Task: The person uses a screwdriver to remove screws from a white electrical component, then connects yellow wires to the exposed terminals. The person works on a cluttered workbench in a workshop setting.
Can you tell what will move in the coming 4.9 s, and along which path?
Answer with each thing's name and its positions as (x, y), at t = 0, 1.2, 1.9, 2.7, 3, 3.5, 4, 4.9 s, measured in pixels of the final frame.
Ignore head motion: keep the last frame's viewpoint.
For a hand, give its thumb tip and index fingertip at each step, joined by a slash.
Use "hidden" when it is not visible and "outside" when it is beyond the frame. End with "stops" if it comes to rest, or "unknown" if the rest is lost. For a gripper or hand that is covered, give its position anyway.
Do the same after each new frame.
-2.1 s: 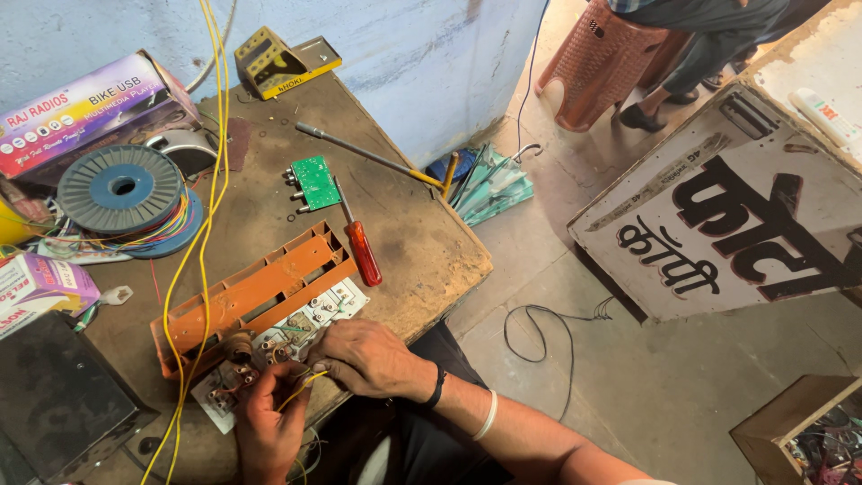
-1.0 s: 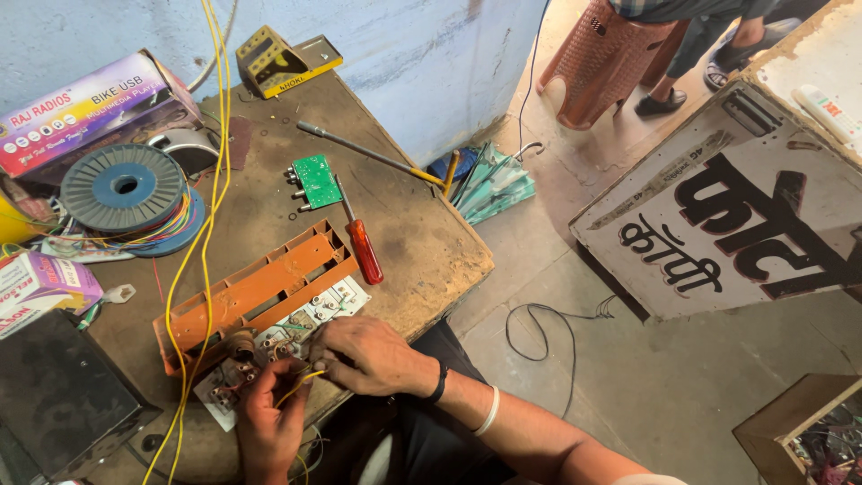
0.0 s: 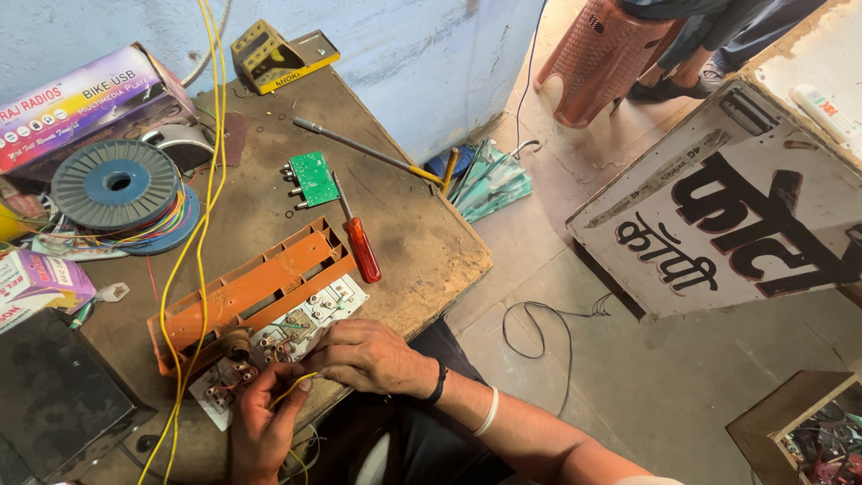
yellow wire: (170, 283) (172, 283) (171, 279) (187, 312) (187, 302) (152, 340) (159, 281) (165, 286)
yellow wire: (203, 283) (205, 283) (198, 281) hidden hidden (181, 306) (181, 298) (192, 300)
left hand: (308, 381)/(305, 377) (306, 379)/(295, 367) (302, 380)/(304, 369) (304, 363)/(294, 350) (293, 372)/(283, 362) (289, 383)/(282, 373) (285, 390)/(284, 378) (300, 391)/(295, 374)

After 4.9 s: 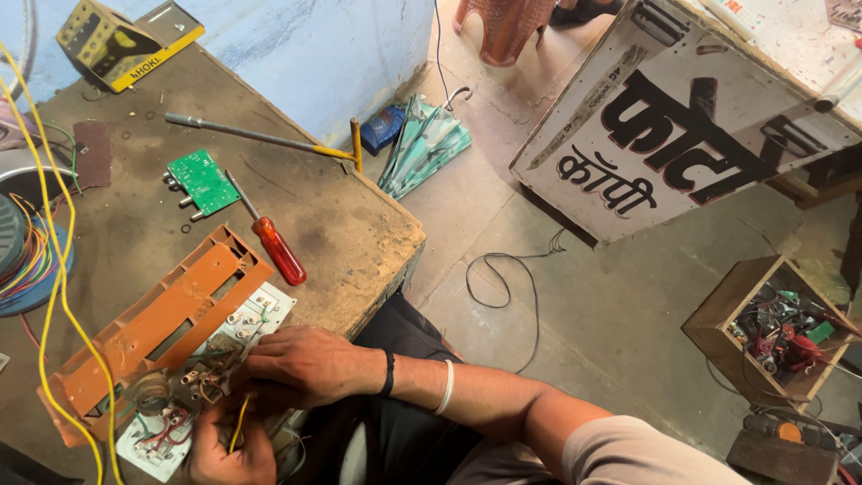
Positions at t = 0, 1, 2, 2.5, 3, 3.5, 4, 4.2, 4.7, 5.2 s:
yellow wire: (43, 342) (51, 344) (50, 345) (48, 344) (49, 345) (50, 344) (50, 344) (51, 345) (46, 349) outside
yellow wire: (92, 346) (104, 346) (103, 344) (103, 343) (102, 342) (103, 341) (104, 341) (103, 342) (105, 340) outside
left hand: (251, 409)/(242, 393) (254, 403)/(241, 404) (250, 405)/(235, 397) (199, 432)/(228, 401) (240, 408)/(240, 394) (237, 407)/(239, 396) (233, 412)/(231, 389) (229, 412)/(226, 388) (266, 398)/(238, 388) (247, 404)/(235, 388)
right hand: (257, 405)/(245, 385) (258, 398)/(254, 383) (256, 400)/(250, 383) (252, 399)/(246, 382) (252, 402)/(236, 384) (258, 404)/(237, 391) (269, 402)/(240, 378) (266, 397)/(241, 378) (273, 378)/(235, 360) (284, 346)/(261, 334)

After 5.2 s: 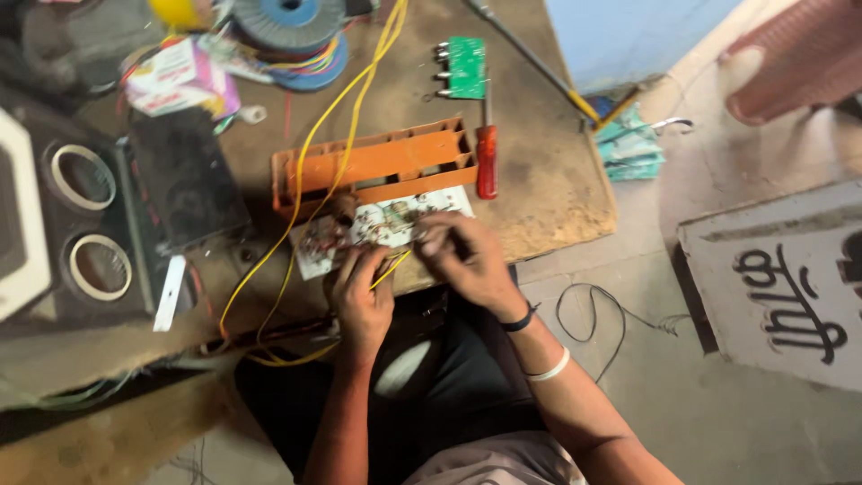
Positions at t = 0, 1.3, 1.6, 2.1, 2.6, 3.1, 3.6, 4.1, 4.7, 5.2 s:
yellow wire: (253, 272) (227, 305) (229, 306) (228, 308) (226, 310) (226, 305) (223, 299) (221, 310) stops
yellow wire: (290, 269) (275, 298) (276, 298) (280, 300) (278, 304) (282, 299) (285, 292) (278, 312) (285, 305) (286, 304)
left hand: (384, 267)/(387, 249) (402, 268)/(397, 253) (394, 263)/(390, 251) (303, 278)/(347, 270) (334, 252)/(363, 245) (373, 247)/(367, 228) (371, 242)/(361, 227) (317, 262)/(323, 249) (331, 252)/(335, 238) (402, 279)/(408, 241)
right hand: (440, 244)/(432, 222) (423, 262)/(423, 254) (478, 242)/(485, 220) (428, 255)/(429, 243) (411, 270)/(408, 257) (424, 248)/(425, 239) (465, 228)/(470, 235) (467, 240)/(476, 246) (454, 264)/(462, 262) (439, 278)/(442, 277)

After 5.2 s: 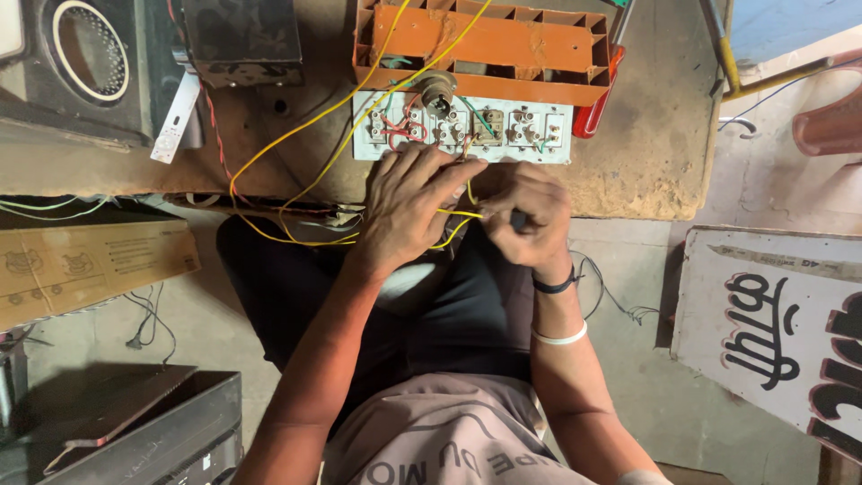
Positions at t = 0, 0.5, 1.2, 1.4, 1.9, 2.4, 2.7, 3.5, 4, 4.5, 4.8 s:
yellow wire: (318, 182) (317, 182) (315, 184) (302, 184) (315, 183) (308, 194) (327, 179) (347, 169) stops
left hand: (452, 197)/(478, 157) (485, 214)/(473, 171) (417, 147)/(401, 125) (430, 145)/(402, 120) (407, 129)/(392, 126) (384, 128)/(374, 119) (427, 167)/(433, 158) (477, 175)/(489, 156) (475, 173)/(478, 158) (469, 181)/(480, 158) (464, 172)/(475, 148)
right hand: (492, 209)/(495, 209) (497, 170)/(508, 178) (514, 174)/(523, 185) (516, 175)/(525, 186) (518, 171)/(528, 184) (540, 168)/(545, 183) (522, 176)/(532, 188) (515, 163)/(520, 173) (534, 165)/(533, 159) (524, 164)/(542, 126) (520, 165)/(534, 129)

